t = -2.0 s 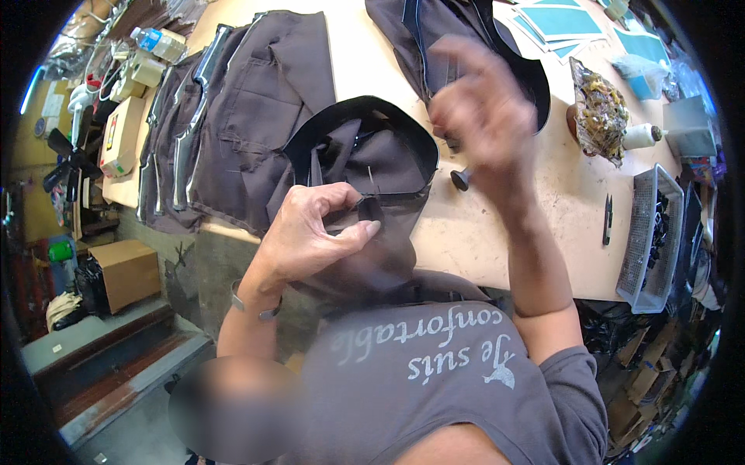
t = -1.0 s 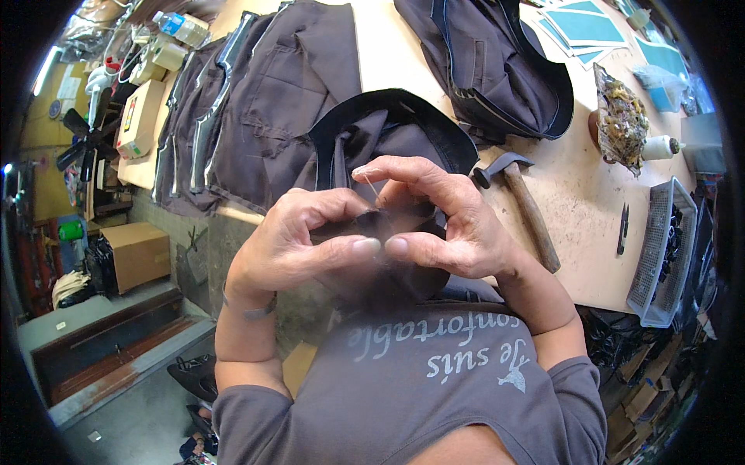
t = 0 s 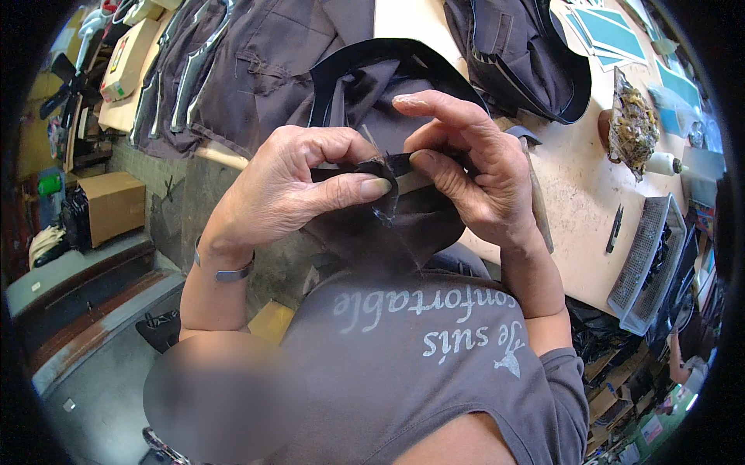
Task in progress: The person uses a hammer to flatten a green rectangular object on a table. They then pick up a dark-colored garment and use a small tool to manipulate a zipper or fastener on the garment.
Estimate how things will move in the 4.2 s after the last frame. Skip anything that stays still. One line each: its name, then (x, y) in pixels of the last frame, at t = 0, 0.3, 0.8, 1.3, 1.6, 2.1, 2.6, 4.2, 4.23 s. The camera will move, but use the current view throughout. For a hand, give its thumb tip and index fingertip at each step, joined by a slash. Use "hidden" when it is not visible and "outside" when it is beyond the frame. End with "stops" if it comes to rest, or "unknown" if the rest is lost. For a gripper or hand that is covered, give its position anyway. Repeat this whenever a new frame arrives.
dark brown fabric bag lining with black trim: (393, 151) (392, 149) (398, 148) (403, 148) (402, 150) (402, 141) (397, 132) (390, 113) (391, 115)
left hand: (391, 192)/(375, 179) (387, 188)/(378, 182) (388, 207)/(386, 187) (398, 207)/(389, 189) (398, 206)/(387, 196) (405, 181)/(393, 182) (411, 168)/(404, 174) (387, 193)/(380, 174) (388, 193)/(380, 174)
right hand: (414, 159)/(405, 100) (416, 158)/(412, 101) (422, 171)/(403, 116) (424, 182)/(407, 122) (421, 188)/(421, 116) (429, 171)/(428, 109) (435, 171)/(441, 106) (408, 169)/(395, 121) (407, 170)/(393, 123)

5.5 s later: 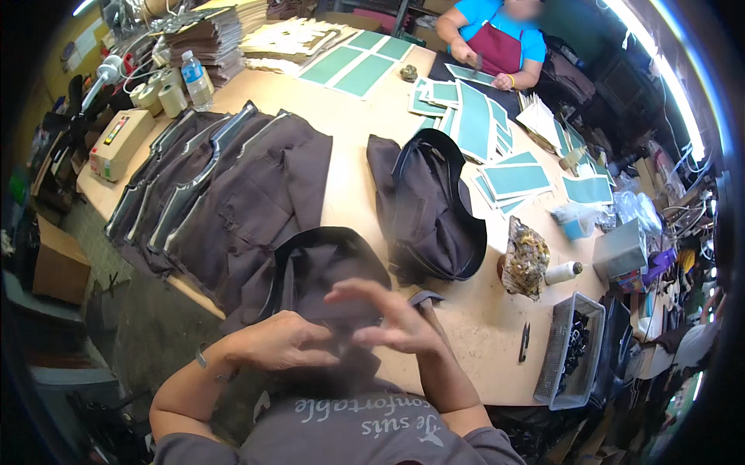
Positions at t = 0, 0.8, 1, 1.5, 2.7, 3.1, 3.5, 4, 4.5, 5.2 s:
dark brown fabric bag lining with black trim: (324, 305) (334, 297) (335, 297) (333, 301) (335, 306) (337, 306) (329, 310) (333, 310) (337, 310) (339, 310)
left hand: (340, 364)/(322, 352) (332, 322)/(336, 331) (329, 322)/(322, 327) (331, 308)/(321, 316) (344, 339)/(338, 335) (345, 336)/(331, 312) (341, 338)/(322, 315) (340, 336)/(328, 324) (332, 331)/(329, 319) (327, 334)/(324, 330)
right hand: (358, 344)/(342, 295) (333, 358)/(321, 334) (336, 350)/(324, 318) (334, 356)/(326, 324) (362, 314)/(358, 278) (370, 312)/(368, 278) (362, 312)/(360, 284) (359, 326)/(353, 305) (355, 329)/(349, 311) (360, 333)/(353, 327)

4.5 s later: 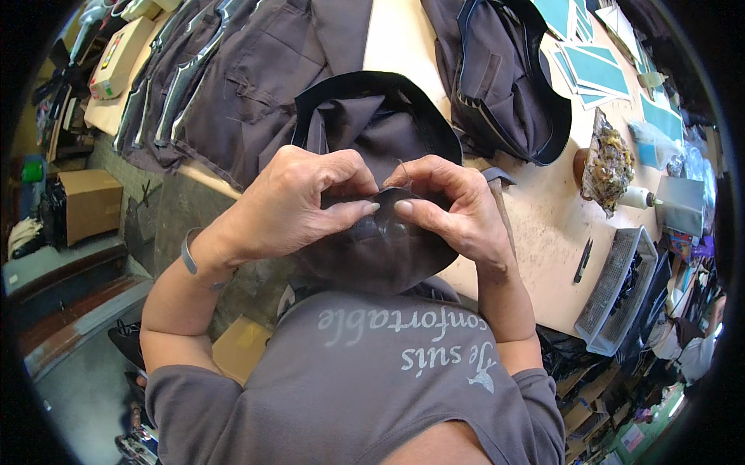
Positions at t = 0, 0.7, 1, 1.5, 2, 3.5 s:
dark brown fabric bag lining with black trim: (375, 181) (378, 181) (375, 181) (381, 161) (374, 169) (369, 181)
left hand: (367, 211)/(364, 195) (361, 216)/(356, 210) (375, 216)/(373, 212) (362, 193)/(364, 195) (350, 202)/(353, 205) (373, 221)/(370, 210)
right hand: (401, 209)/(392, 182) (407, 215)/(397, 206) (408, 214)/(398, 206) (402, 195)/(391, 190) (390, 205)/(375, 199) (420, 212)/(405, 180)

